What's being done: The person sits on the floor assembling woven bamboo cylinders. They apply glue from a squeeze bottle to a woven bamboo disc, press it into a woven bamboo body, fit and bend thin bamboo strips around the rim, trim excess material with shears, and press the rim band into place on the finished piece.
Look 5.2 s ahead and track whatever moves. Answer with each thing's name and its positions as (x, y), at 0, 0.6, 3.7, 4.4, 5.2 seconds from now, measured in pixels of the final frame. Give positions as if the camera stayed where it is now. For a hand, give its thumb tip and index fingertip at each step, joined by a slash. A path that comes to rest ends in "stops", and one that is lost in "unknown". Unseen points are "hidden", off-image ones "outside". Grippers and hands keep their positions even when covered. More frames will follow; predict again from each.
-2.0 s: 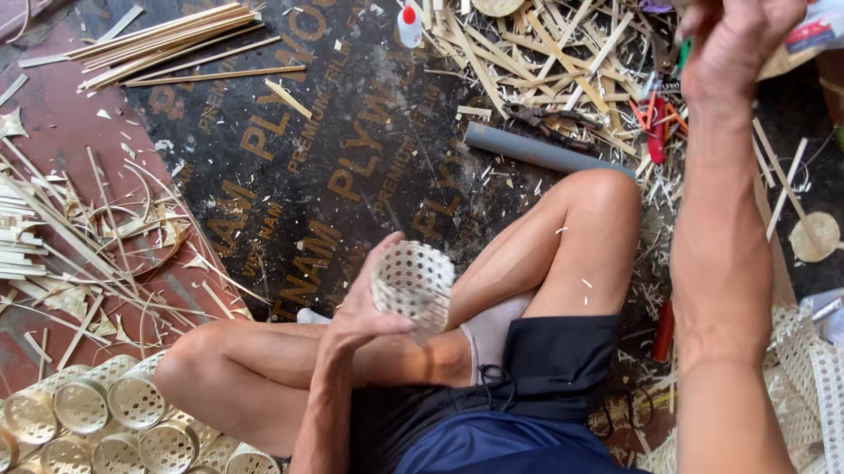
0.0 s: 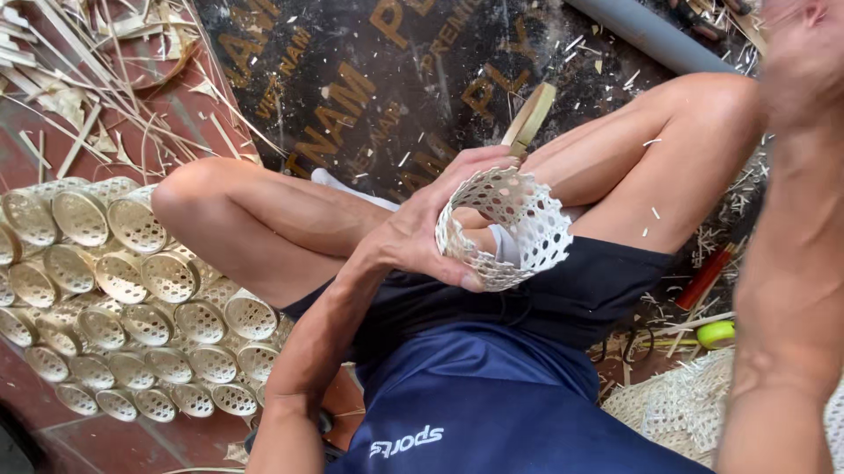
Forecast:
woven bamboo cylinder: (504, 228) (481, 156) (460, 94) (442, 89) (442, 89)
greenish bamboo ring: (530, 118) (554, 162) hidden (626, 138) (573, 168)
orange spring clip: hidden hidden outside (630, 183) (784, 125)
left hand: (475, 287)/(505, 167) (477, 224)/(445, 103) (474, 78)/(477, 43) (595, 178)/(594, 169) (540, 221)/(554, 212)

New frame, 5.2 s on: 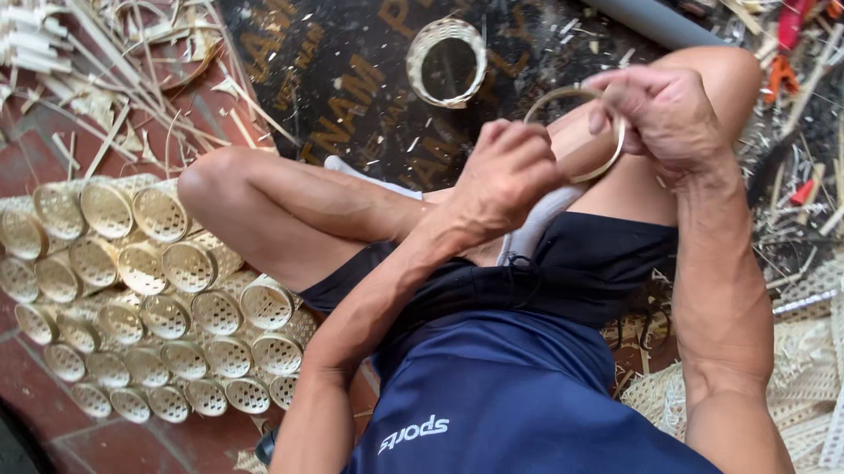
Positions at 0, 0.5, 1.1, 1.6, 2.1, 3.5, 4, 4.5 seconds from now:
woven bamboo cylinder: (446, 62) (446, 62) (446, 62) (450, 57) (479, 59) hidden (471, 99) (464, 101)
greenish bamboo ring: (575, 134) (579, 90) (535, 147) (606, 107) (524, 72) hidden hidden hidden
left hand: (546, 184)/(559, 173) (464, 106)/(468, 76) (508, 122)/(535, 82) (461, 92)/(459, 86) (437, 80)/(442, 72) unknown
right hand: (616, 91)/(597, 90) (618, 72)/(615, 47) (587, 116)/(581, 103) (640, 81)/(641, 86) (565, 24)/(556, 16) unknown

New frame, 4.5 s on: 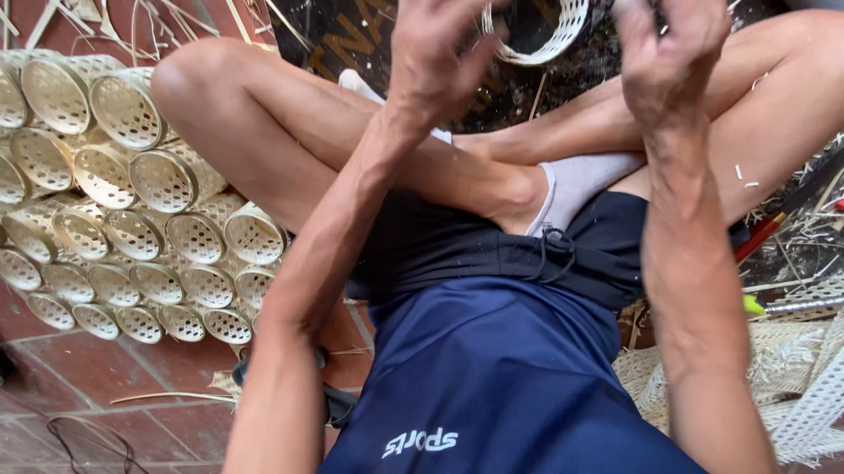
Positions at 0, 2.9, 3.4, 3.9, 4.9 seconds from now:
woven bamboo cylinder: (535, 29) (543, 38) (543, 50) (542, 46) (555, 168)
left hand: (497, 39)/(491, 6) (528, 74)/(515, 66) (514, 77)/(513, 66) (518, 72)/(512, 63) (519, 135)/(537, 133)
right hand: (614, 31)/(638, 31) (553, 36)/(562, 27) unknown

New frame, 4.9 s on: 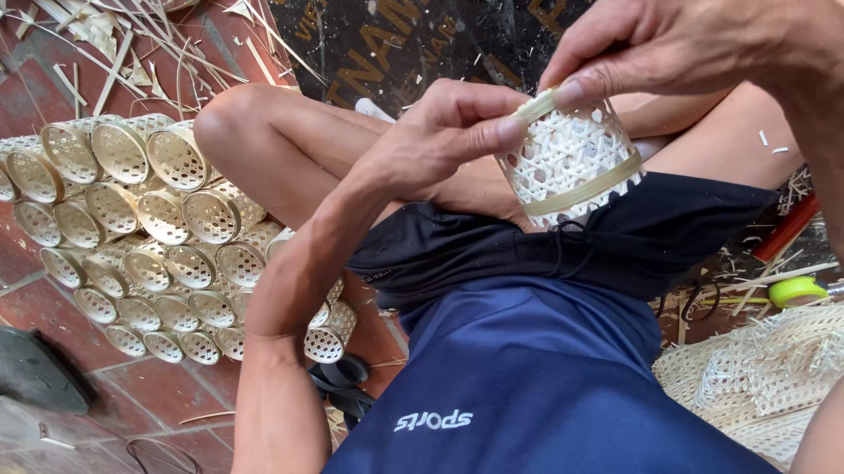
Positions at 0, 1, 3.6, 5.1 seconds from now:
woven bamboo cylinder: (570, 158) (536, 22) outside outside
greenish bamboo ring: (583, 188) (530, 28) (543, 2) (543, 2)
grey plastic pipe: hidden hidden outside (619, 77)
thin tan bamboo strip: hidden hidden outside (752, 167)
left hand: (524, 129)/(543, 125) (501, 99)/(529, 74) outside (538, 116)/(611, 164)
right hand: (569, 100)/(549, 91) (540, 35)/(537, 5) outside outside

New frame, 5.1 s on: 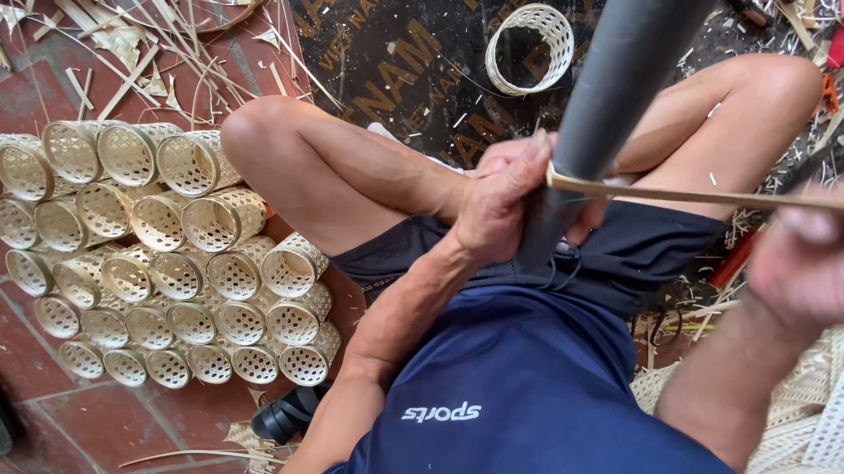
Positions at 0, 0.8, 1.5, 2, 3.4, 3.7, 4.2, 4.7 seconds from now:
grey plastic pipe: (600, 112) (430, 92) (630, 96) (611, 109) (606, 89) (689, 173) (645, 99) (717, 169)
thin tan bamboo strip: (692, 196) (759, 186) (824, 175) (732, 182) (642, 171) (600, 252) (598, 133) (603, 226)
left hand: (538, 140)/(591, 182) (400, 105)/(450, 113) (580, 120)/(606, 105) (567, 118)/(600, 151) (525, 138)/(558, 130) (583, 212)/(640, 262) (572, 145)/(598, 85) (569, 202)/(594, 253)
right hand: outside/(823, 241) outside outside outside/(818, 263) (778, 200)/(752, 201) (676, 119)/(617, 143) (626, 173)/(633, 176) (671, 246)/(675, 164)

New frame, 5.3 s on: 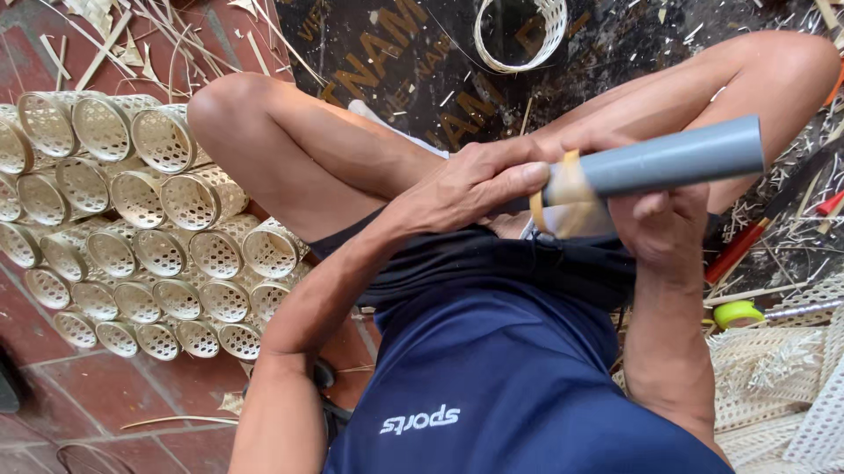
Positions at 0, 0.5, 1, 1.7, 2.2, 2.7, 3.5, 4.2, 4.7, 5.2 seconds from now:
grey plastic pipe: (633, 166) (369, 36) (399, 30) (445, 20) stops
thin tan bamboo strip: (554, 195) (583, 207) (551, 153) (564, 161) (561, 55) (468, 59) (421, 77) (444, 87) (473, 76) (483, 124)
dark metal shears: hidden hidden hidden hidden hidden outside (521, 150) (536, 176) (516, 182) outside
left hand: (536, 173)/(549, 176) (412, 7)/outside unknown
right hand: (652, 197)/(600, 162) (678, 119)/(682, 98) (641, 136)/(632, 107) (639, 147)/(635, 131) (755, 39)/(788, 13) outside (540, 183)/(529, 167) (544, 199)/(532, 187) (535, 205)/(531, 197) (742, 31)/(743, 21)

